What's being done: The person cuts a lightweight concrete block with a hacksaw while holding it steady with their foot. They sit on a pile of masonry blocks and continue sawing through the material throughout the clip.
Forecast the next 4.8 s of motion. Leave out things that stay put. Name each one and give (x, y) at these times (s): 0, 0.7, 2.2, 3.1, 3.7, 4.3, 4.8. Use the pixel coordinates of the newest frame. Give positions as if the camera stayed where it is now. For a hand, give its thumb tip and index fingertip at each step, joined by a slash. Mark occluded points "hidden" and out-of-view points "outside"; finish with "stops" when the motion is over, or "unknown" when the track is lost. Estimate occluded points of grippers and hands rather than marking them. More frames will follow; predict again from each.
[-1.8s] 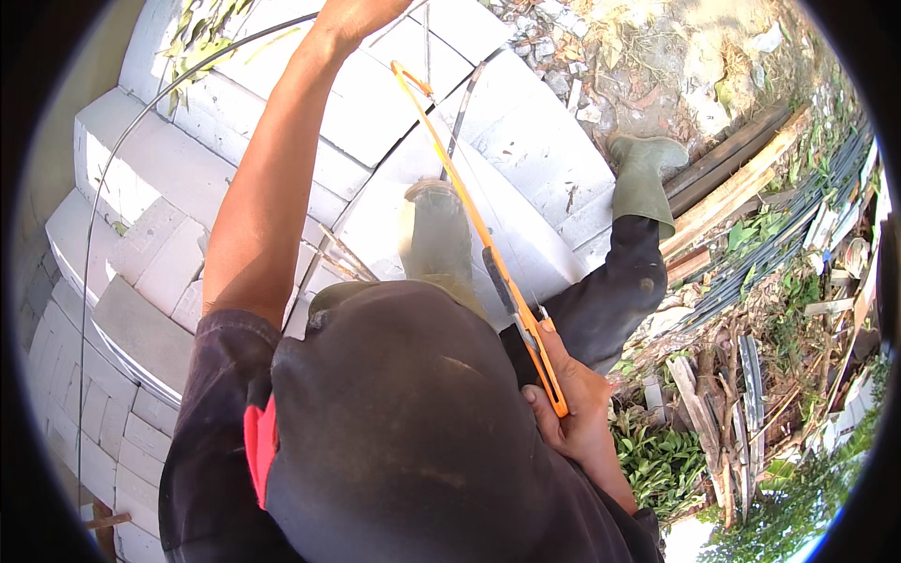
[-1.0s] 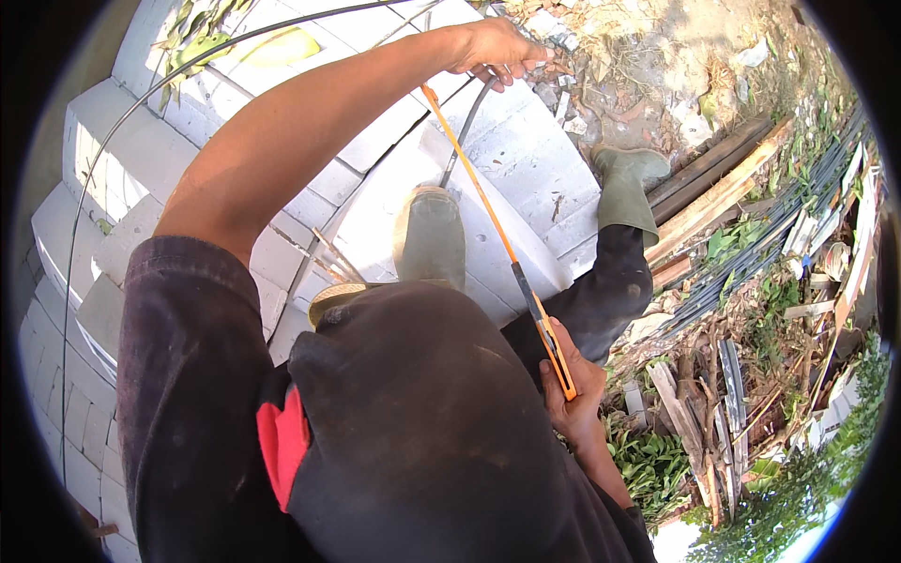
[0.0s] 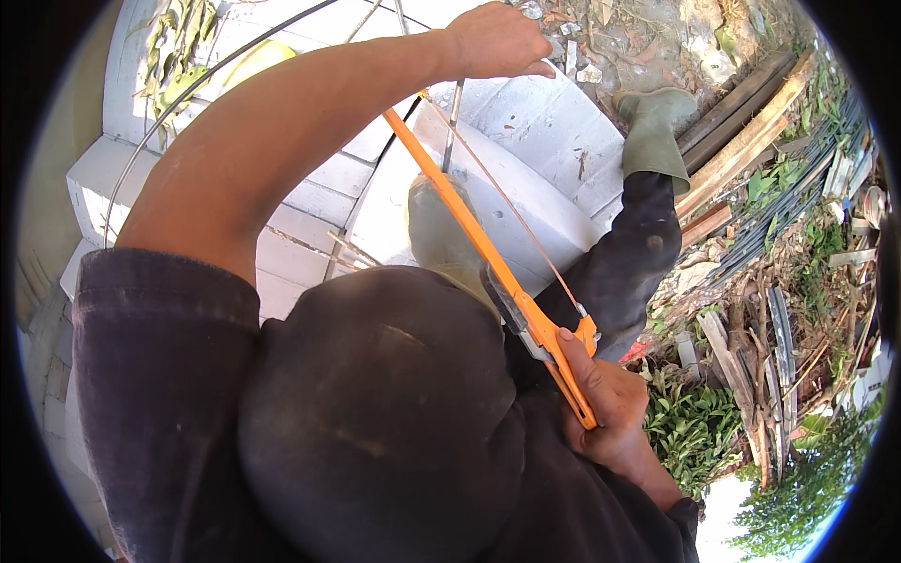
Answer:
orange hacksaw: (483, 246) (481, 262) (421, 165) (476, 237) (454, 234) (455, 201) (472, 226)
left hand: (539, 78)/(508, 58) (534, 67)/(506, 49) (532, 64)/(509, 46) (524, 66)/(497, 49) stops
right hand: (568, 394)/(559, 331) (567, 394)/(561, 337) (515, 290)/(500, 230) (539, 341)/(535, 288) (541, 342)/(536, 294) (536, 318)/(531, 264) (541, 338)/(539, 280)

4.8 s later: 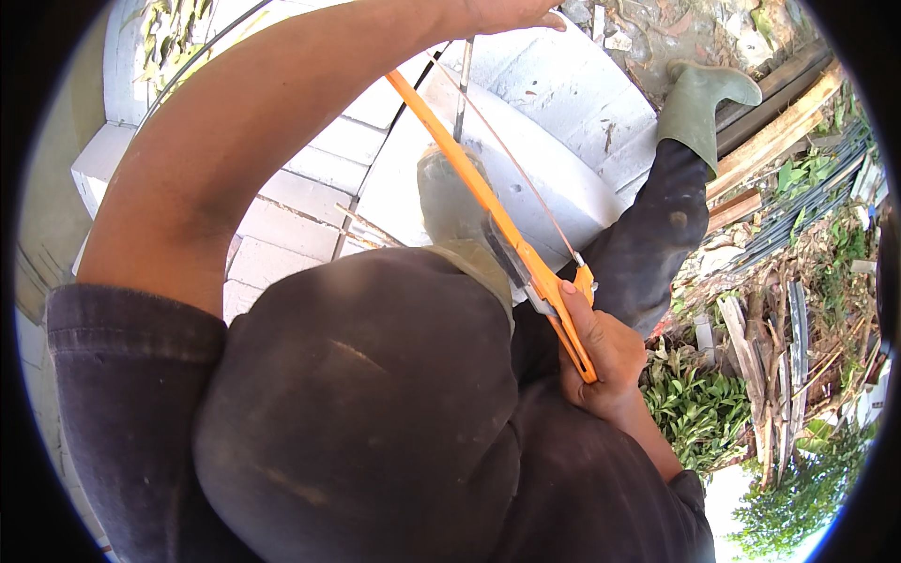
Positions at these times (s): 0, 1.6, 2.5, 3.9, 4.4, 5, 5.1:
orange hacksaw: (490, 203) (488, 219) (485, 224) (451, 138) (473, 171) (493, 216) (445, 145)
left hand: (550, 26)/(527, 5) (547, 26)/(521, 5) (535, 21)/(506, 2) (551, 22)/outside (552, 24)/(531, 3) stops
right hand: (558, 327)/(560, 269) (560, 328)/(562, 274) (567, 341)/(573, 289) (538, 294)/(536, 227) (545, 309)/(543, 248) (563, 339)/(566, 285) (540, 289)/(535, 225)

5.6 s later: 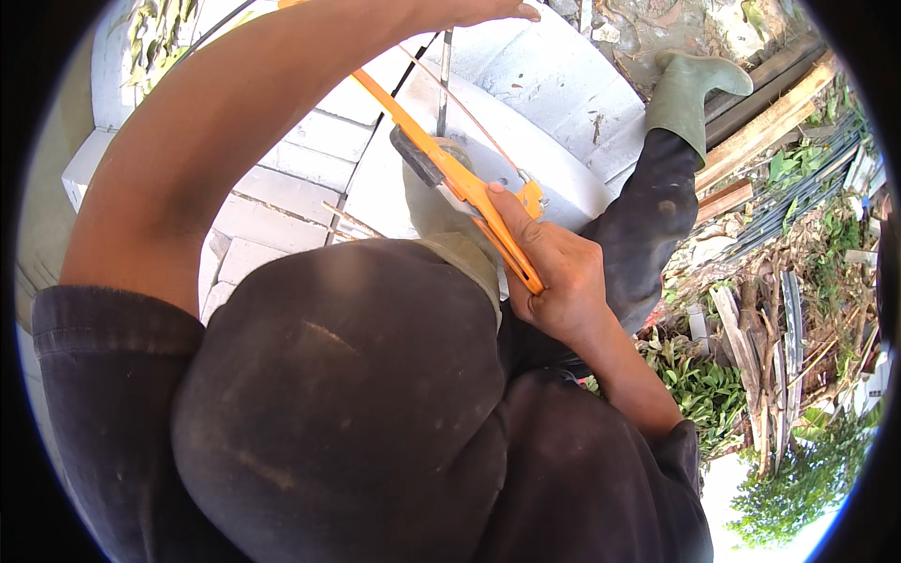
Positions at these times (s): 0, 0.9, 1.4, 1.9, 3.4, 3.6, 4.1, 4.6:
orange hacksaw: (417, 135) (425, 129) (467, 186) (490, 218) (411, 125) (483, 222) (460, 184) (427, 133)
right hand: (523, 263)/(509, 206) (525, 277)/(515, 213) (543, 312)/(542, 260) (557, 329)/(560, 279) (533, 272)/(519, 219) (561, 341)/(566, 291) (545, 302)/(540, 249) (530, 271)/(521, 212)

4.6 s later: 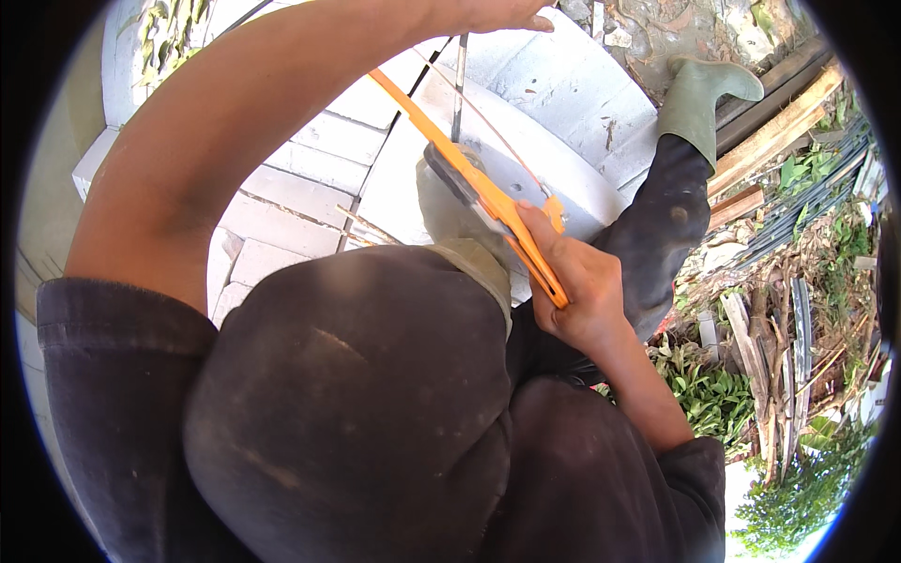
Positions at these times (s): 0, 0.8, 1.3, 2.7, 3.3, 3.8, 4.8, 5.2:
orange hacksaw: (439, 141) (474, 194) (443, 139) (483, 228) (441, 134) (407, 110) (463, 174) (422, 110)
left hand: (543, 26)/(520, 4) (539, 25)/(515, 4) (537, 22)/(510, 2) (531, 20)/(491, 13) (532, 20)/(497, 15) (532, 18)/(501, 14) (520, 19)/(490, 13) (520, 20)/(491, 16)
right hand: (541, 279)/(533, 221) (553, 304)/(551, 251) (546, 281)/(539, 225) (576, 370)/(584, 313) (532, 276)/(520, 210) (517, 251)/(499, 179) (547, 313)/(544, 249) (515, 253)/(503, 181)

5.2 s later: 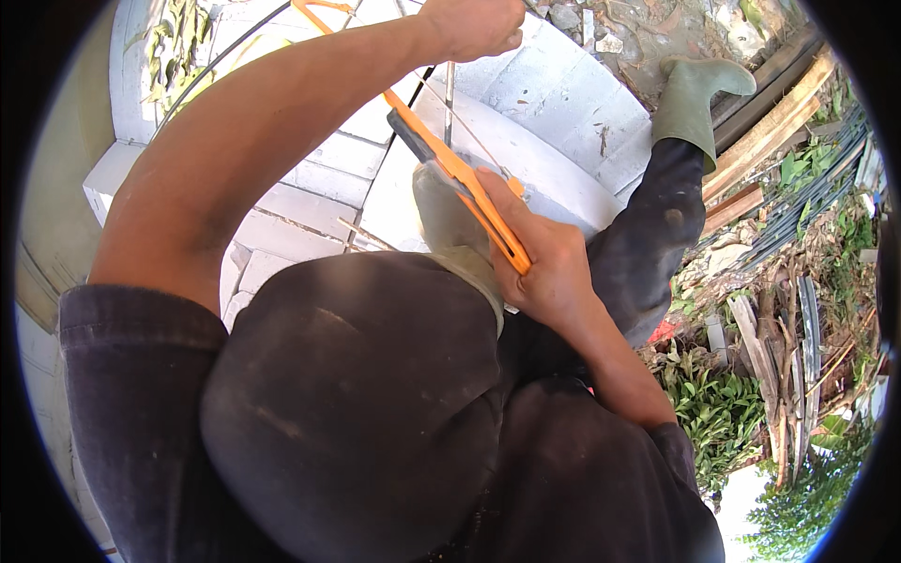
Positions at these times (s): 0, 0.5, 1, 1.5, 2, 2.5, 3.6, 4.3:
orange hacksaw: (414, 124) (443, 165) (471, 210) (413, 141) (410, 95) (443, 65) (440, 68) (432, 146)
left hand: (508, 33)/(481, 31) (508, 35)/(482, 31) (504, 37)/(480, 31) (528, 27)/(489, 11) (356, 144)/(364, 147) (400, 159)/(399, 155) (398, 161)/(399, 160) (311, 19)/(310, 8)
right hand: (506, 258)/(490, 188) (523, 290)/(515, 224) (544, 314)/(542, 260) (518, 258)/(508, 203) (523, 251)/(529, 194) (550, 266)/(559, 216) (576, 271)/(584, 227) (501, 236)/(505, 189)

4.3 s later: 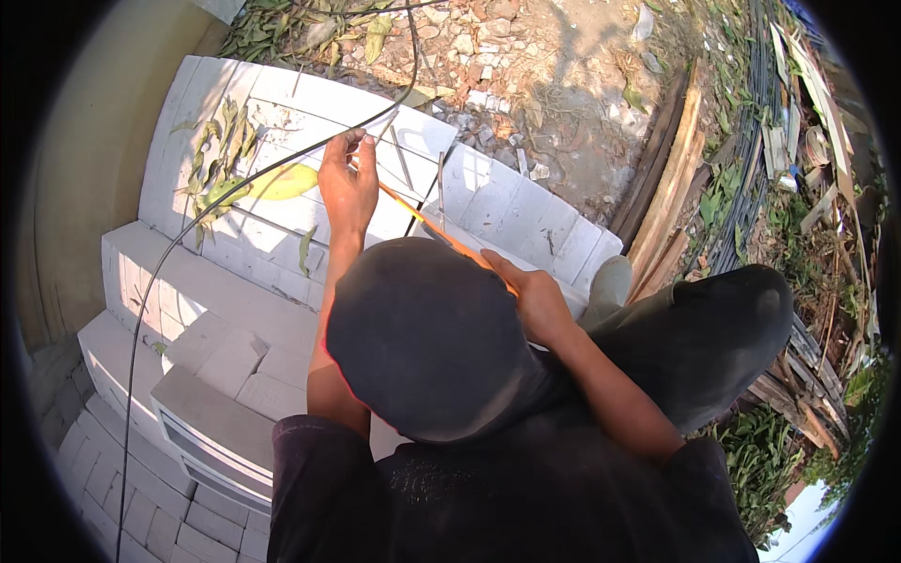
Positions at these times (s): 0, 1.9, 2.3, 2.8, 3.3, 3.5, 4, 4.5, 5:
orange hacksaw: (439, 234) (412, 229) (425, 236) (435, 248) (456, 277) (427, 215) (428, 216) (443, 255) (464, 279)
left hand: (369, 142)/(363, 137) (469, 202)/(443, 185) (475, 187)/(442, 185) (473, 178)/(448, 181) (467, 172)/(447, 172) (476, 171)/(458, 173) (471, 172)/(463, 174) (465, 174)/(452, 176) (464, 172)/(448, 175)
right hand: (492, 290)/(489, 259) (480, 312)/(465, 254) (491, 327)/(477, 272) (506, 337)/(492, 273) (523, 354)/(508, 290) (489, 301)/(475, 246) (488, 305)/(473, 253) (508, 339)/(494, 278) (532, 360)/(519, 295)

